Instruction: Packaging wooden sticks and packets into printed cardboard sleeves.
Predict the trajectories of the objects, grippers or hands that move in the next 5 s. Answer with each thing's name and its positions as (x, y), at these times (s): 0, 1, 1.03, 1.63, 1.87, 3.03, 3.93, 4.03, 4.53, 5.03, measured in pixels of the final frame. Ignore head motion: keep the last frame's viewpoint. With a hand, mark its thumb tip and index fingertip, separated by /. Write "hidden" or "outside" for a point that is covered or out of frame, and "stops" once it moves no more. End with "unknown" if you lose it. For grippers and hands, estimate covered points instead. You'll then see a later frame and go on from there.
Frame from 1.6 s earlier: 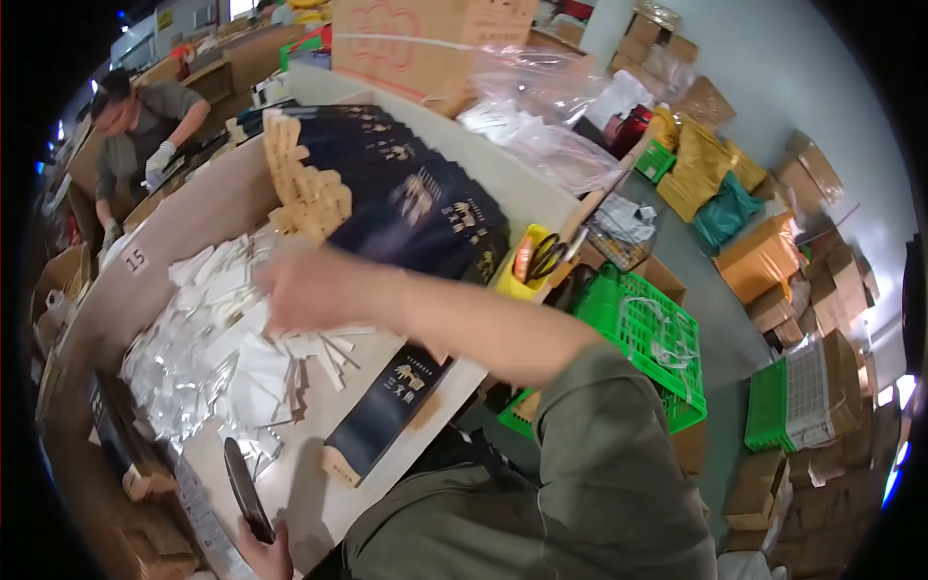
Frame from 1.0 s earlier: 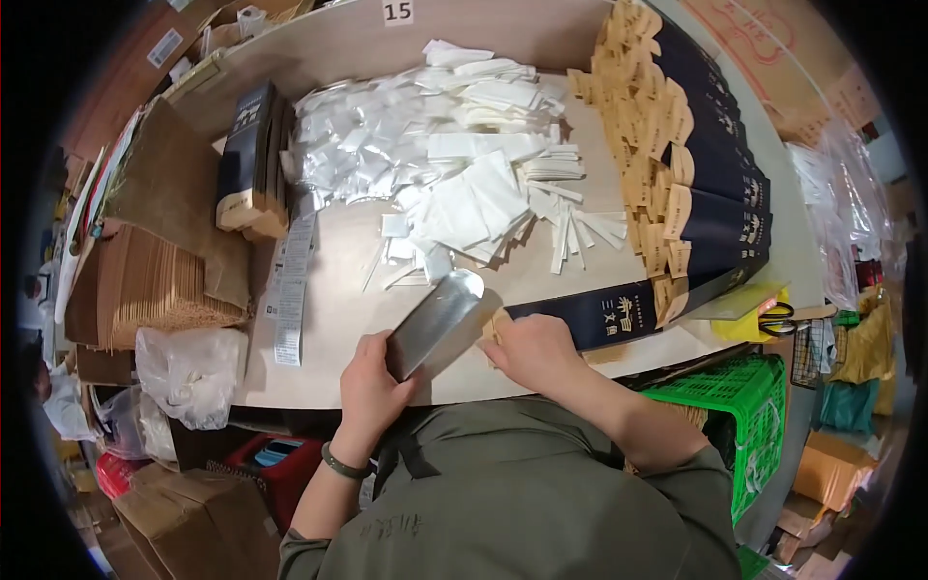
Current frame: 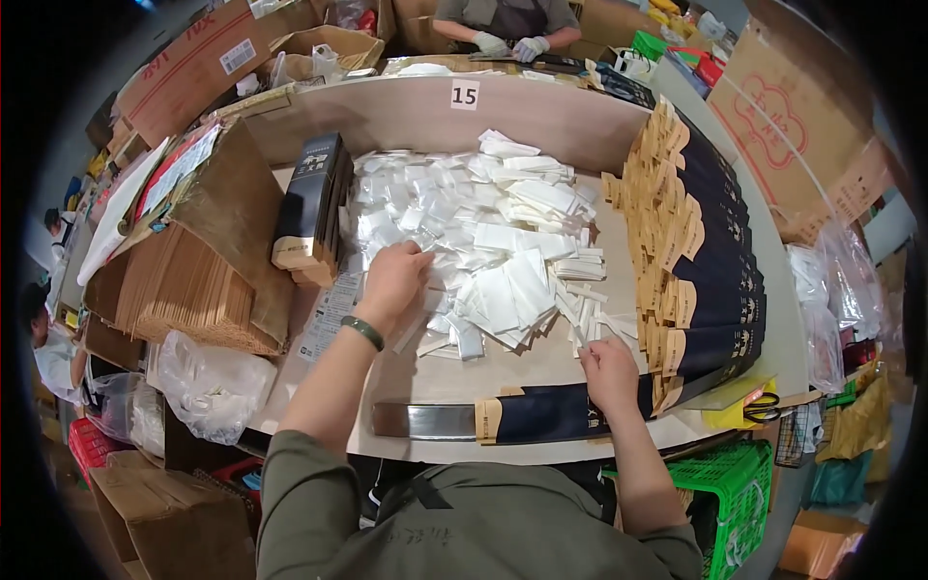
shiny metal scoop: (432, 420) (432, 420) (432, 420) (432, 420) (432, 420) (433, 371) (434, 441) (442, 425) (447, 433) (427, 417)
navy and tan printed sleeve: hidden hidden hidden hidden hidden (583, 410) (581, 406) (581, 404) (584, 401) (560, 411)
left hand: (421, 273)/(429, 261) (297, 344)/(286, 339) (256, 313)/(247, 310) (202, 320)/(202, 314) (333, 425)/(336, 424) (419, 426)/(401, 412) (441, 469)/(440, 413) (432, 460)/(430, 407) (433, 463)/(429, 406) (443, 331)/(432, 308)
right hand: (579, 351)/(588, 357) (465, 422)/(464, 418) (464, 421)/(464, 418) (479, 431)/(483, 416) (493, 447)/(484, 407) (639, 316)/(655, 317) (482, 420)/(492, 421) (485, 415)/(499, 419) (493, 412)/(505, 412) (606, 337)/(608, 338)

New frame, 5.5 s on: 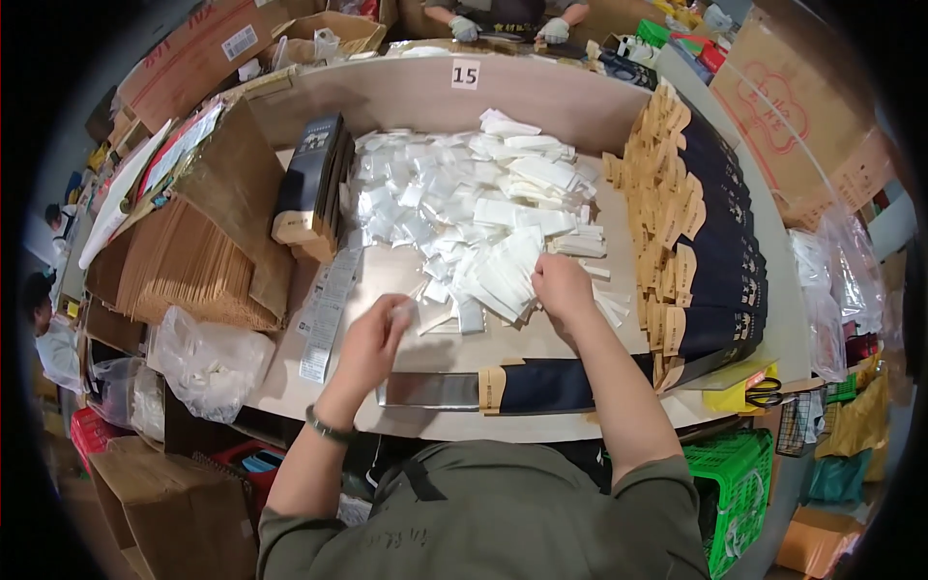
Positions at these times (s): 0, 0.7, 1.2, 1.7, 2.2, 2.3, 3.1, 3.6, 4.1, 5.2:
shiny metal scoop: (432, 390) (432, 390) (432, 390) (432, 390) (432, 390) (432, 390) (432, 390) (432, 390) (441, 344) (428, 378)
navy and tan printed sleeve: (558, 386) (558, 386) (564, 379) (570, 387) (574, 382) (573, 384) (566, 382) (556, 399) (733, 274) hidden
pair of wooden sticks: hidden hidden (177, 253) (212, 456) (150, 402) (175, 304) (393, 395) hidden hidden hidden
left hand: (406, 323)/(402, 310) (202, 243)/(195, 235) (181, 305)/(186, 301) (246, 457)/(257, 448) (185, 422)/(195, 416) (180, 360)/(187, 364) (315, 392)/(316, 389) (447, 394)/(448, 373) (437, 407)/(428, 383) (409, 282)/(404, 247)
right hand: (536, 277)/(540, 275) (453, 394)/(453, 391) (486, 385)/(485, 373) (500, 397)/(498, 388) (504, 392)/(504, 384) (505, 392)/(505, 384) (488, 420)/(483, 396) (477, 413)/(473, 385) (609, 327)/(618, 309) (596, 312)/(602, 311)

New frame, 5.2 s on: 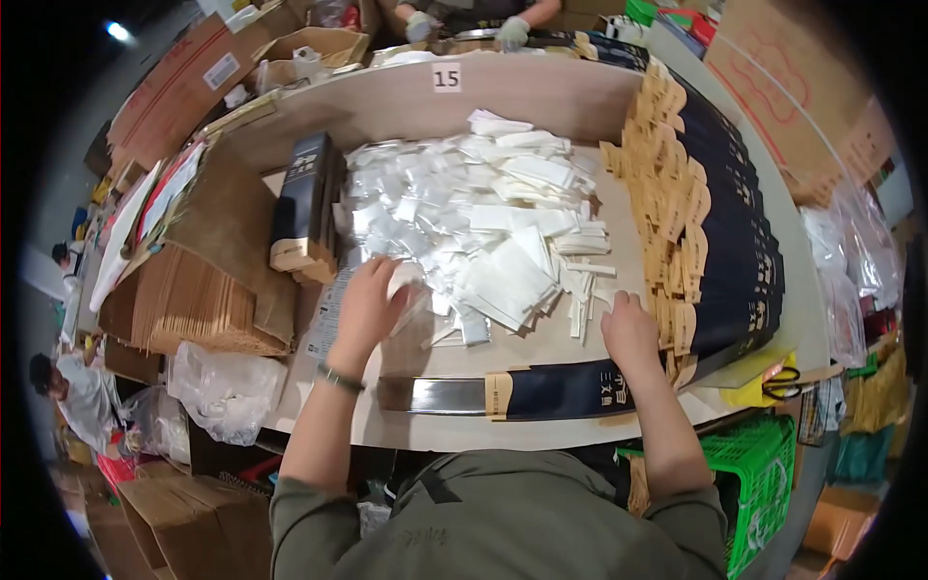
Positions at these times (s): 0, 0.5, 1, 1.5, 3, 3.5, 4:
left hand: (409, 298)/(402, 264) (394, 256)/(392, 244) (412, 258)/(413, 253) (409, 258)/(404, 257) unknown
right hand: (602, 311)/(608, 309) (541, 279)/(548, 276) (543, 290)/(550, 286) (561, 308)/(564, 309) (825, 364)/(824, 362) (822, 383)/(828, 400) (851, 376)/(869, 382)

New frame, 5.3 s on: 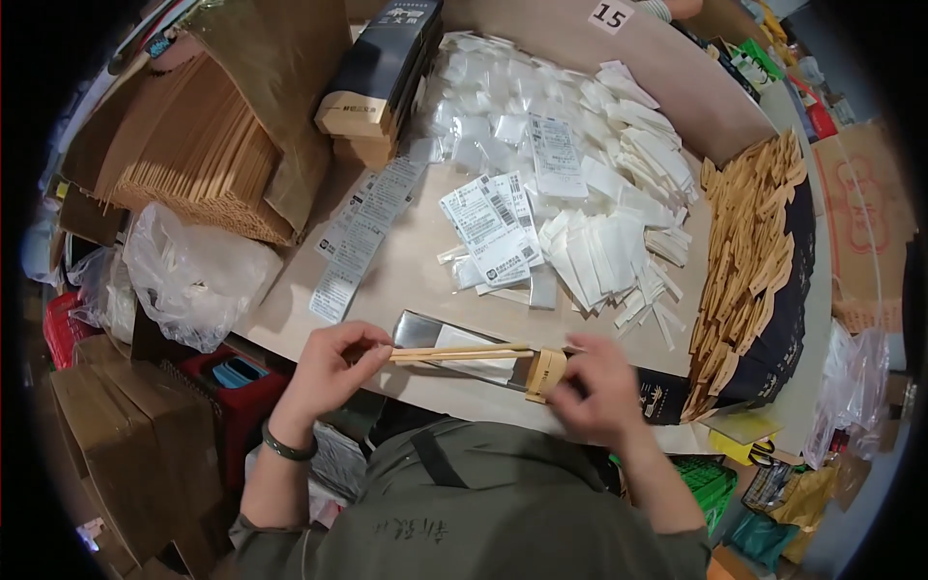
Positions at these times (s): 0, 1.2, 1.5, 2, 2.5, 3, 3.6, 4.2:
shiny metal scoop: (457, 349) (501, 331) (602, 435) (484, 386) (456, 370) stops
navy and tan printed sleeve: hidden (623, 386) (629, 389) (753, 380) (753, 380) (753, 380) (753, 380) hidden
navy and tan printed sleeve: hidden hidden hidden (627, 388) (608, 388) stops
white shipping label with colored logo: (557, 155) (557, 155) (557, 155) (557, 155) (555, 154) (561, 162) (471, 118) (400, 243)
left hand: (386, 351)/(383, 350) (472, 390)/(456, 356) (545, 447)/(549, 416) (462, 416)/(472, 351) (522, 159)/(498, 156) (506, 150)/(504, 147) (442, 134)/(444, 134) (379, 267)/(375, 261)
right hand: (558, 373)/(573, 361) (748, 336)/(752, 349) (563, 403)/(568, 373) (547, 378)/(554, 384) (628, 321)/(631, 324) (613, 324)/(615, 328) (555, 309)/(566, 307) (508, 267)/(534, 252)

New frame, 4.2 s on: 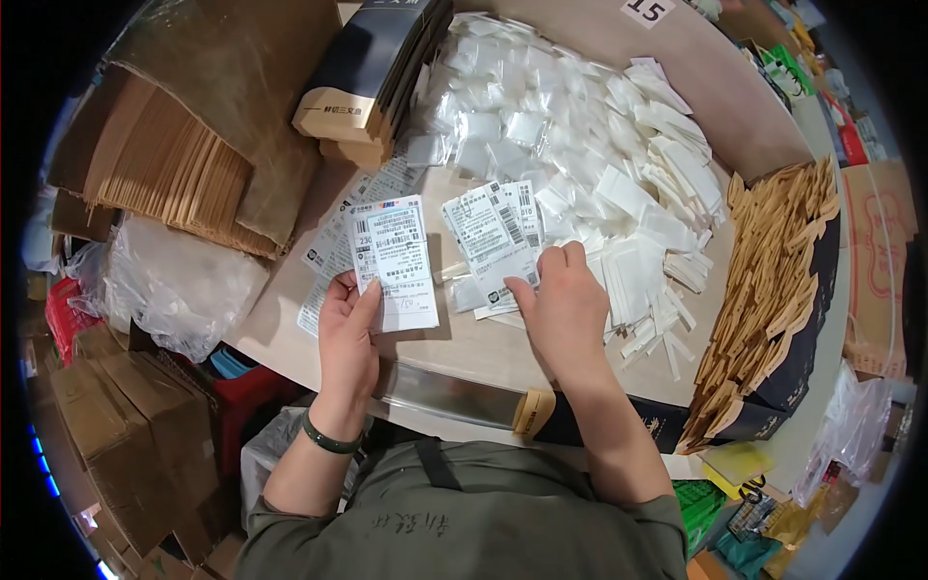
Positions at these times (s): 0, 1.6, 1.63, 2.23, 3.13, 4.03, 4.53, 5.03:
white shipping label with colored logo: (394, 264) (390, 280) (390, 280) (398, 279) (404, 271) (438, 287) (459, 290) (517, 252)
white barcode shipping label: (490, 242) (417, 271) (422, 274) (427, 279) (431, 297) (427, 353) (405, 298) (413, 297)
small stack of shipping labels: (522, 225) (522, 225) (509, 242) (500, 241) (496, 249) (502, 262) (499, 269) (491, 245)
left hand: (373, 282)/(370, 273) (388, 303)/(384, 277) (387, 302)/(383, 278) (387, 299)/(370, 270) (395, 294)/(405, 266) (436, 309)/(423, 273) (441, 312)/(428, 277) (396, 291)/(405, 271)
right hand: (514, 285)/(544, 271) (497, 314)/(515, 293) (505, 305)/(526, 281) (518, 279)/(546, 229) (527, 282)/(525, 274) (522, 298)/(522, 292) (501, 317)/(503, 302) (545, 287)/(549, 275)

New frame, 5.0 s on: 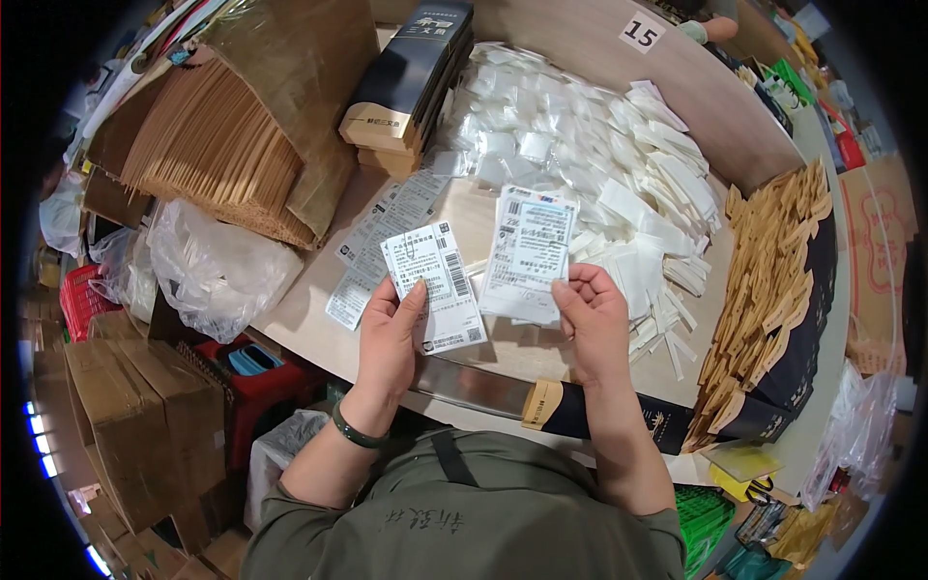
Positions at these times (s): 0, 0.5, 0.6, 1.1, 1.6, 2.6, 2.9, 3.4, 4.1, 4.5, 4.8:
shiny metal scoop: (470, 387) (470, 387) (470, 387) (470, 387) (470, 387) (470, 387) (470, 387) (470, 387) (470, 387) (525, 357) (592, 477)
white shipping label with colored logo: (528, 255) (533, 203) (524, 206) (516, 206) stops
white barcode shipping label: (435, 287) (426, 291) (429, 292) (495, 315) (502, 335) stops
small stack of shipping labels: (505, 246) (508, 200) (499, 201) (549, 216) stops
left hand: (419, 284)/(428, 267) (417, 301)/(418, 277) (421, 305)/(420, 278) (457, 309)/(471, 293) (473, 267)/(463, 250) (222, 117)/(216, 110) (252, 114)/(249, 110) (359, 354)/(363, 351) (505, 400)/(513, 370) (472, 402)/(466, 369) (535, 473)/(547, 440)
right hand: (553, 285)/(556, 275) (558, 233)/(561, 226) (555, 232)/(559, 221) (628, 370)/(632, 370) (647, 322)/(657, 322) (615, 303)/(621, 301) (506, 394)/(512, 391) (525, 410)/(541, 390) (519, 420)/(530, 397) (700, 389)/(709, 380) (561, 424)/(575, 401)

